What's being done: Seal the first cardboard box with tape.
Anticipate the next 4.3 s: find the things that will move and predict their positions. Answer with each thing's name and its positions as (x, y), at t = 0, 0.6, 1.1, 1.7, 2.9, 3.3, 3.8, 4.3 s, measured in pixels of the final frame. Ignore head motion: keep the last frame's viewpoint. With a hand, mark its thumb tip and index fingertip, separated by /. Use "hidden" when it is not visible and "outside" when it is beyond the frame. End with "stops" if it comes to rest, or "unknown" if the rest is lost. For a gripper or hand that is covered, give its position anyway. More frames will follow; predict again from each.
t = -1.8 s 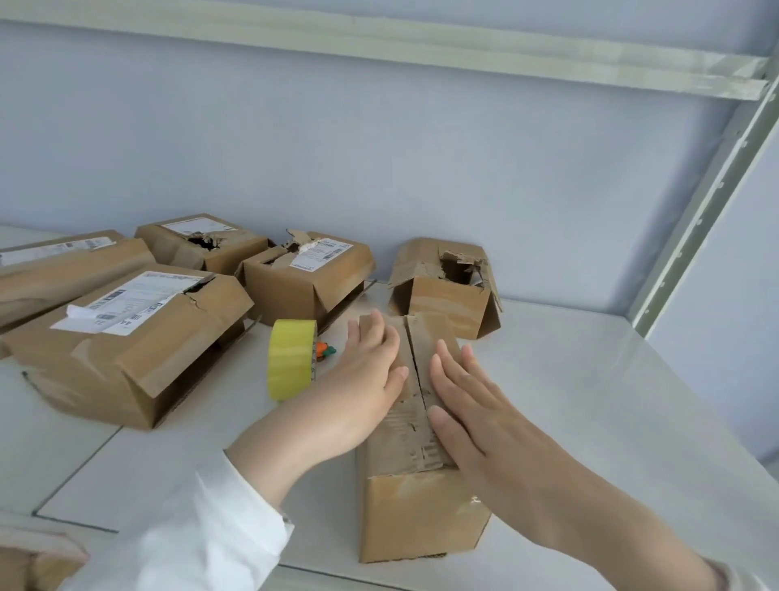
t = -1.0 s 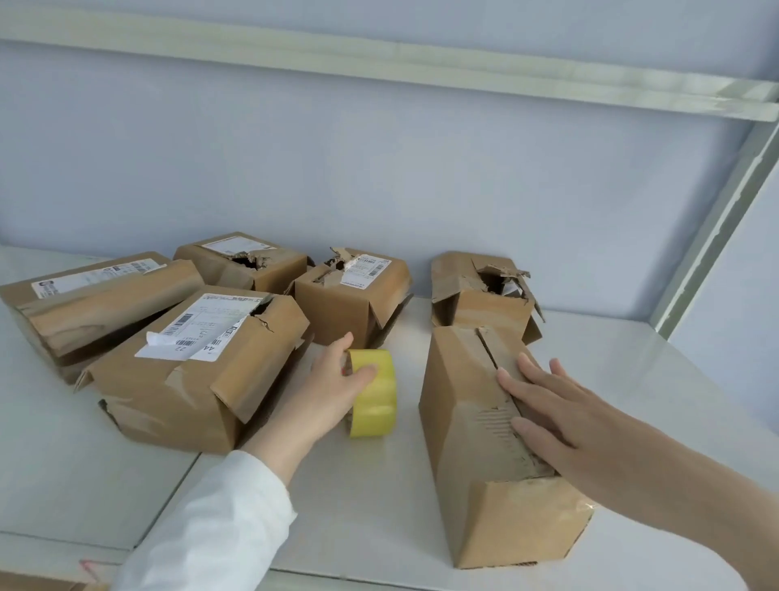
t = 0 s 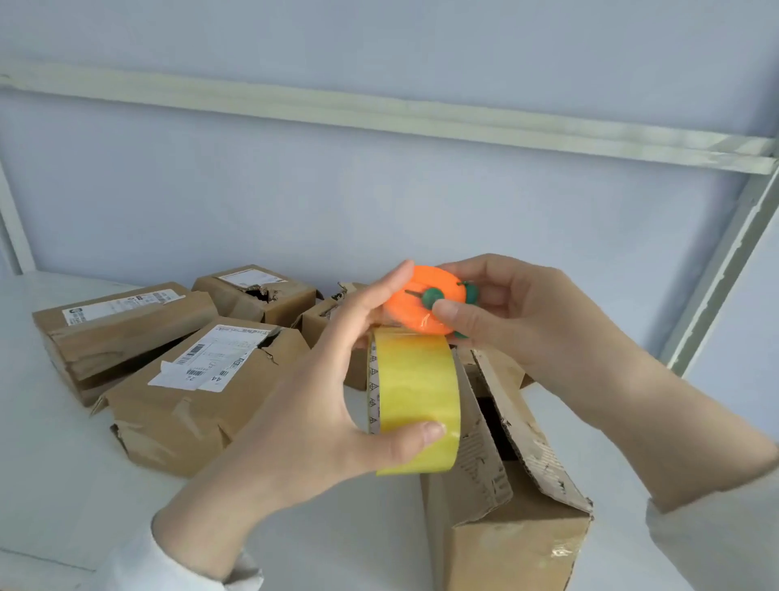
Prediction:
yellow tape roll: (414, 401) (566, 343) (607, 357) (692, 335) (525, 352) (385, 345) (375, 371) hidden
orange carrot-shaped cutter: (428, 300) (571, 234) (629, 270) (635, 269) hidden hidden hidden (608, 496)
left hand: (450, 432)/(415, 258) (554, 252)/(525, 264) (590, 263)/(571, 275) (643, 251)/(614, 254) (503, 273)/(476, 265) (417, 254)/(438, 257) (435, 211)/(405, 244) (462, 193)/(442, 228)
right hand: (429, 307)/(417, 281) (538, 265)/(570, 249) (625, 241)/(614, 266) (631, 246)/(611, 260) (500, 407)/(501, 385) (423, 418)/(462, 415) (465, 396)/(461, 396) (502, 411)/(496, 404)

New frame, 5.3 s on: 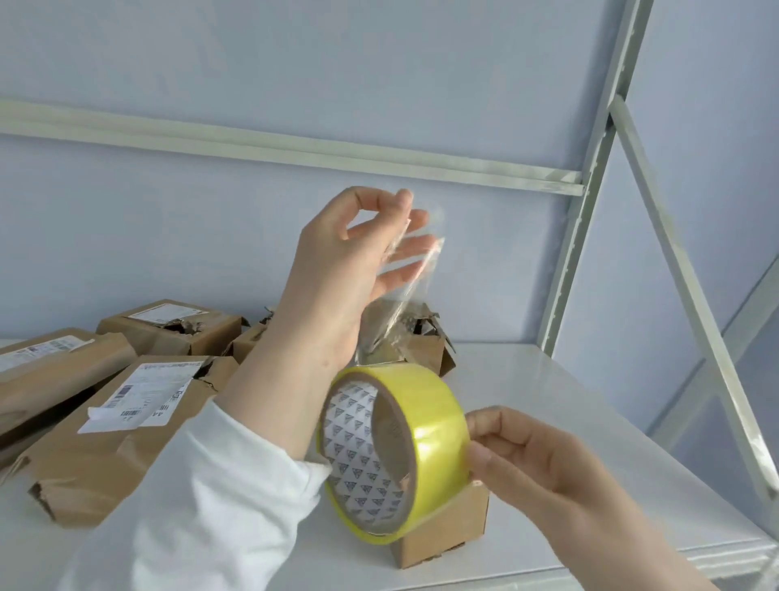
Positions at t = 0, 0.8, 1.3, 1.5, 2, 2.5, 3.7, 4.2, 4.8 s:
yellow tape roll: (394, 451) (506, 461) (566, 435) (546, 397) (546, 428) (534, 508) (497, 517) stops
left hand: (406, 191)/(404, 208) (471, 268)/(439, 225) (471, 191)/(462, 200) (459, 167)/(450, 171) (412, 182)/(406, 186) (414, 323)/(410, 326) (404, 347)/(398, 350) (406, 346)/(400, 350) (402, 346)/(376, 324)
right hand: (462, 460)/(440, 459) (554, 520)/(505, 475) (654, 469)/(542, 429) (610, 369)/(530, 382) (580, 354)/(521, 416) (478, 409)/(485, 490) (476, 485)/(471, 520) (482, 484)/(476, 522) (485, 494)/(473, 532)

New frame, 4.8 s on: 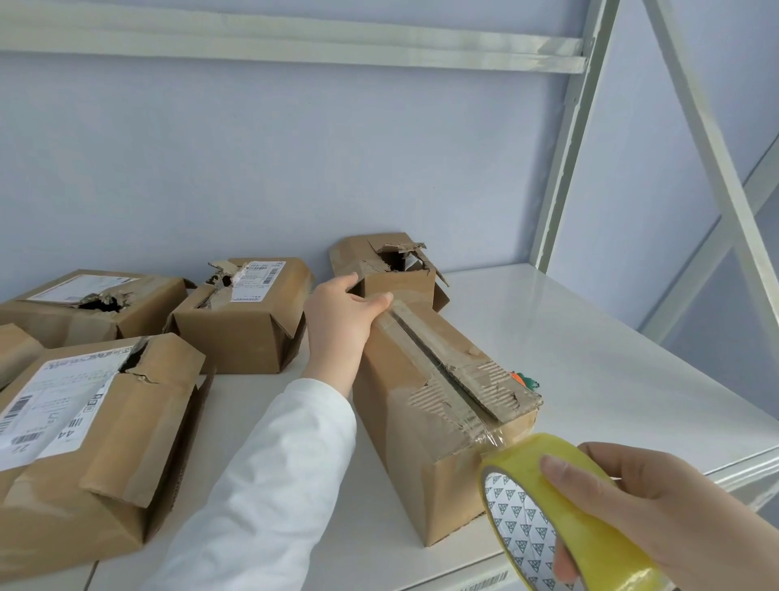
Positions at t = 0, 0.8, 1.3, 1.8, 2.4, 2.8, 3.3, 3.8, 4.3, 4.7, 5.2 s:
brown cardboard box with scuffed flaps: (438, 417) (435, 412) (436, 412) (441, 413) (413, 401) (450, 393) (435, 366) (414, 347) (389, 346) (382, 340) (409, 362)
yellow tape roll: (567, 522) (553, 506) (554, 513) (552, 519) (514, 463) (615, 335) (623, 335) (574, 377) (501, 389) (474, 375) (523, 295)
left hand: (386, 289)/(351, 266) (391, 315)/(383, 323) (414, 298)/(412, 302) (406, 262)/(406, 243) (421, 460)/(497, 347) (491, 394)/(539, 274) (446, 343)/(469, 269) (400, 308)/(423, 254) (364, 293)/(385, 255) (385, 307)/(397, 211) (451, 318)/(471, 259)
right hand: (554, 515)/(520, 533) (513, 454)/(521, 499) (511, 452)/(519, 492) (519, 449)/(515, 485) (509, 459)/(495, 450) (620, 355)/(611, 229) (558, 290)/(531, 258) (556, 363)/(547, 269) (480, 369)/(468, 334) (457, 344)/(441, 312) (532, 325)/(547, 229)

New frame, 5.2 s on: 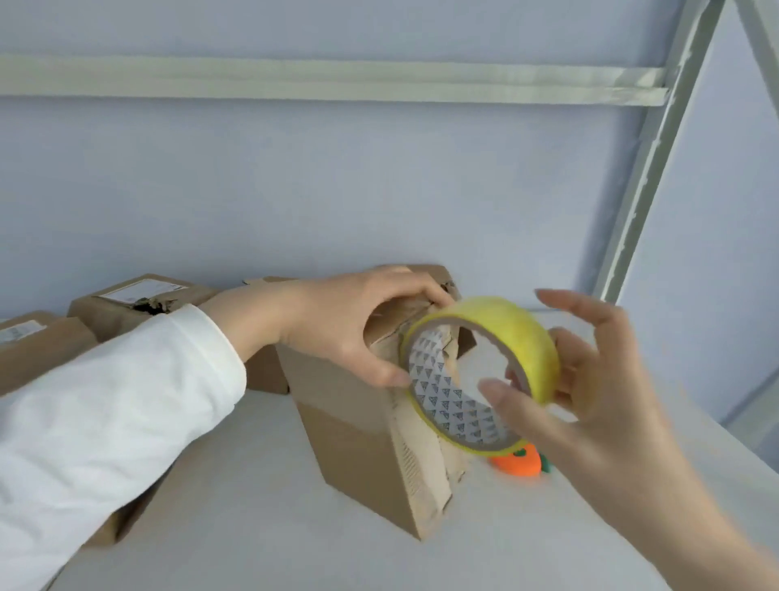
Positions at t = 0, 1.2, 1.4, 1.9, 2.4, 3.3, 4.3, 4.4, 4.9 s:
brown cardboard box with scuffed flaps: (371, 420) hidden hidden hidden hidden (374, 404) (376, 385) stops
yellow tape roll: (478, 375) hidden hidden hidden hidden (407, 508) (369, 501) stops
orange carrot-shaped cutter: (519, 461) (519, 461) (519, 461) (519, 461) (519, 461) (519, 461) (519, 461) (519, 461) (484, 419)

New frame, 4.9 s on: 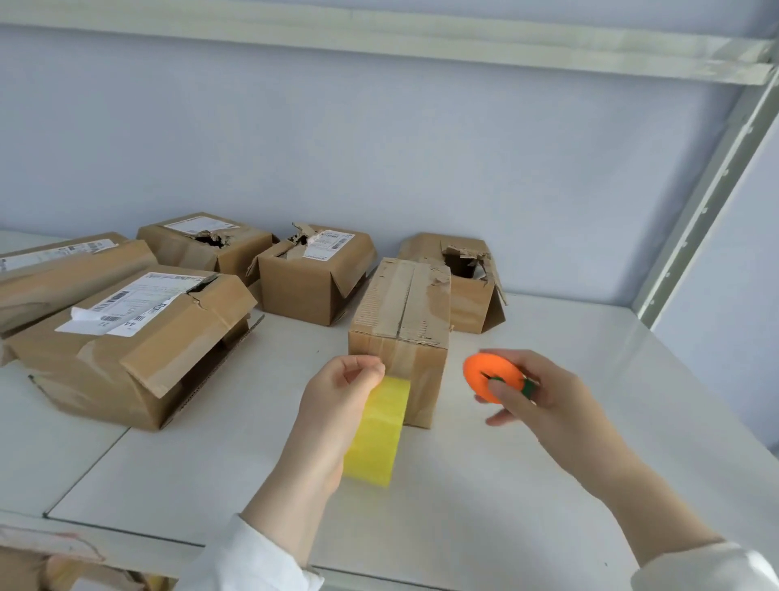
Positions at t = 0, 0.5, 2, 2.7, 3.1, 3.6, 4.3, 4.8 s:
brown cardboard box with scuffed flaps: (402, 335) (402, 335) (402, 335) (402, 335) (402, 335) (402, 335) (402, 335) (416, 346)
yellow tape roll: (376, 430) (384, 433) (348, 480) (339, 474) (352, 470) (352, 468) (262, 402) (268, 368)
orange carrot-shaped cutter: (497, 378) (407, 355) (391, 385) (370, 392) (376, 395) (377, 396) (294, 358) (317, 358)
left hand: (379, 361)/(384, 358) (382, 366)/(382, 374) (352, 429)/(358, 422) (357, 422)/(347, 412) (398, 450)/(356, 399) (394, 463)/(361, 387) (300, 337)/(257, 300) (444, 353)/(432, 310)
right hand: (486, 382)/(475, 359) (386, 364)/(392, 344) (381, 386)/(359, 367) (344, 402)/(336, 376) (352, 401)/(344, 371) (353, 402)/(354, 360) (411, 374)/(415, 372) (463, 337)/(466, 317)

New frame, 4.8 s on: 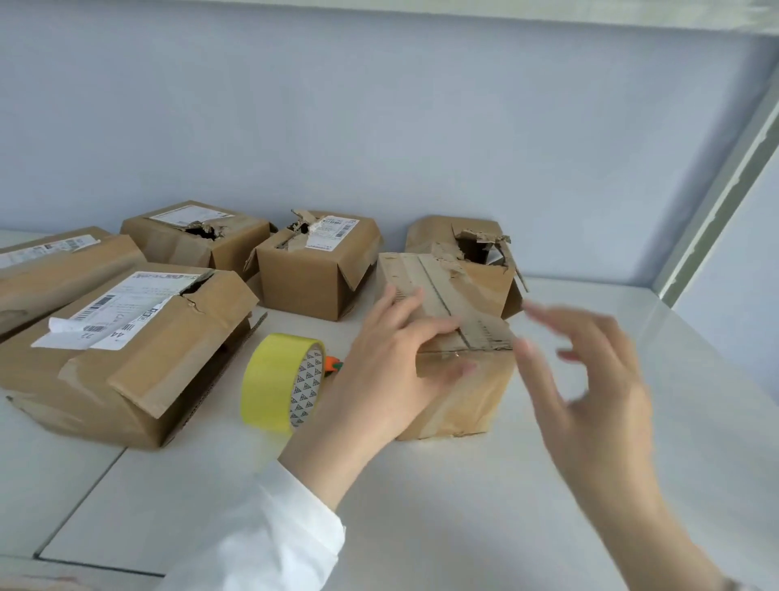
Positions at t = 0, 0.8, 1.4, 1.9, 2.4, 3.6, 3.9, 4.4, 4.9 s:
brown cardboard box with scuffed flaps: (448, 347) (451, 376) (454, 379) (452, 378) (450, 373) (480, 371) (489, 383) (501, 383) (504, 382)
left hand: (481, 355)/(461, 304) (454, 361)/(380, 296) (445, 313)/(410, 302) (420, 290)/(422, 290) (421, 271)/(413, 276) (434, 291)/(401, 234) (437, 255)/(424, 214) (491, 246)/(504, 214) (537, 360)/(527, 252)
right hand: (512, 340)/(508, 315) (451, 365)/(473, 306) (435, 323)/(428, 318) (415, 288)/(422, 289) (420, 266)/(413, 293) (494, 362)/(537, 267) (620, 319)/(541, 256) (596, 282)/(527, 236) (583, 288)/(690, 223)

